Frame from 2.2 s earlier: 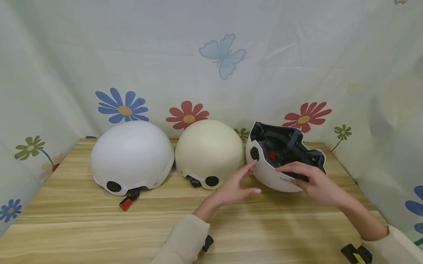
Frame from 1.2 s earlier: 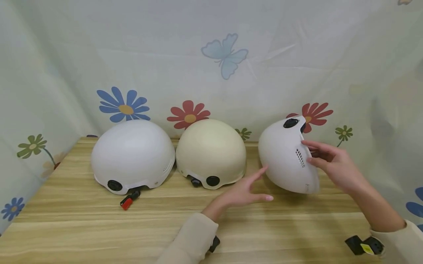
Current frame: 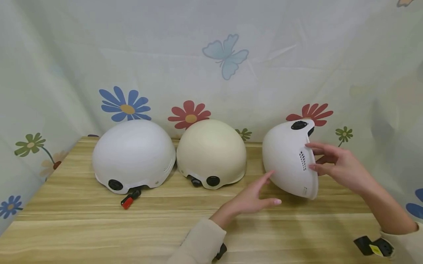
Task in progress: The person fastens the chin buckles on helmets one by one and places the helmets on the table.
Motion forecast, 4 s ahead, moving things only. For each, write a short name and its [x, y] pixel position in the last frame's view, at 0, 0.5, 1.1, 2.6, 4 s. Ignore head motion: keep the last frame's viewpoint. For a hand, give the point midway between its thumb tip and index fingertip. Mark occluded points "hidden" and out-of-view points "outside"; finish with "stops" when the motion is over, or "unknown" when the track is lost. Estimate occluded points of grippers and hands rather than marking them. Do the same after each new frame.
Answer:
white helmet: [290, 158] [292, 159] [296, 159] [299, 164] [287, 166]
left hand: [271, 183] [270, 181] [267, 173] [263, 172] unknown
right hand: [301, 155] [308, 154] [318, 154] [323, 167] [308, 178]

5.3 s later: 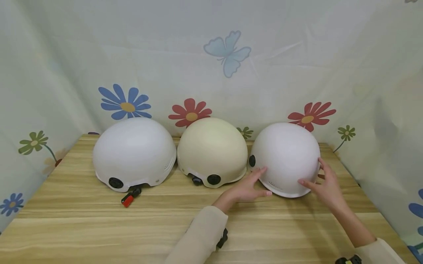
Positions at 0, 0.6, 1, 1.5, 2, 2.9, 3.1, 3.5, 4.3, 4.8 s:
right hand: [302, 166] [301, 168] [294, 173] [287, 176] [287, 177] [287, 177] [286, 177] [283, 177] [257, 178] [248, 176]

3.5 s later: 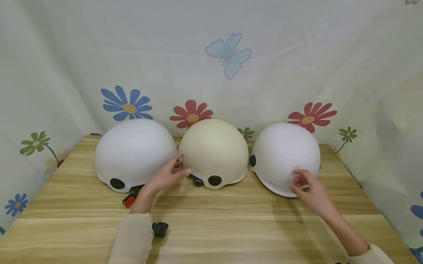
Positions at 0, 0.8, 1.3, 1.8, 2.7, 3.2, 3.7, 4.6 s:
left hand: [183, 160] [182, 162] [182, 163] [186, 169] [191, 175] [191, 176] [186, 172] [181, 160]
right hand: [285, 178] [259, 178] [249, 177] [245, 171] [241, 162] stops

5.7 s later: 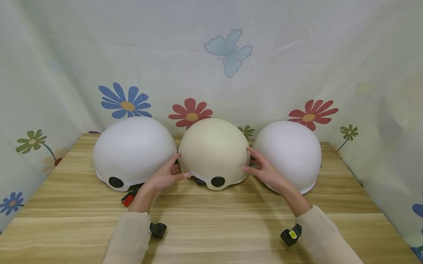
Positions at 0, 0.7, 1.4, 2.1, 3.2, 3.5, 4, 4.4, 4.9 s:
cream helmet: [215, 153] [218, 144] [222, 140] [225, 140] [225, 139] [224, 140] [215, 143] [213, 141] [218, 139]
left hand: [181, 161] [182, 148] [188, 140] [193, 130] [207, 137] [210, 142] [208, 147] [204, 154] [201, 164]
right hand: [240, 156] [247, 152] [248, 147] [247, 142] [250, 144] [249, 146] [243, 148] [240, 148] [244, 142]

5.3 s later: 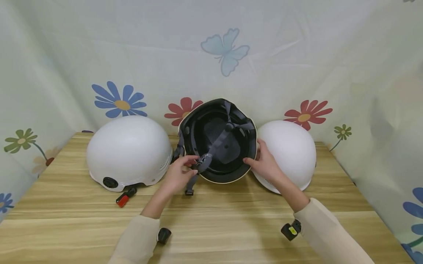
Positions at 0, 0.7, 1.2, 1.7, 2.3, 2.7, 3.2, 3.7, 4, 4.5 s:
cream helmet: [218, 141] [222, 139] [224, 142] [223, 142] [222, 142] [222, 146] [223, 160] [221, 162] stops
left hand: [194, 164] [183, 154] [188, 151] [188, 143] [185, 140] [184, 145] [178, 155] [175, 155] [174, 159] [170, 145]
right hand: [244, 148] [248, 149] [250, 146] [252, 147] [252, 147] [254, 149] [251, 156] [250, 159] stops

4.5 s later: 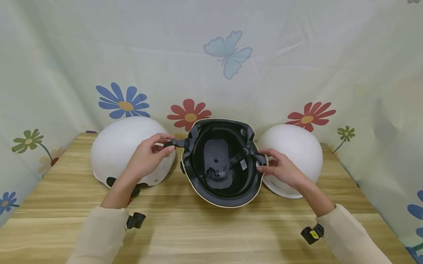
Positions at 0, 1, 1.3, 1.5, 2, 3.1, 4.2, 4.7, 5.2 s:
left hand: [172, 144] [190, 155] [192, 154] [189, 150] [192, 152] [187, 154] [192, 166] stops
right hand: [252, 159] [251, 160] [251, 159] [251, 159] [251, 159] [253, 146] [215, 175] [215, 179] [214, 180]

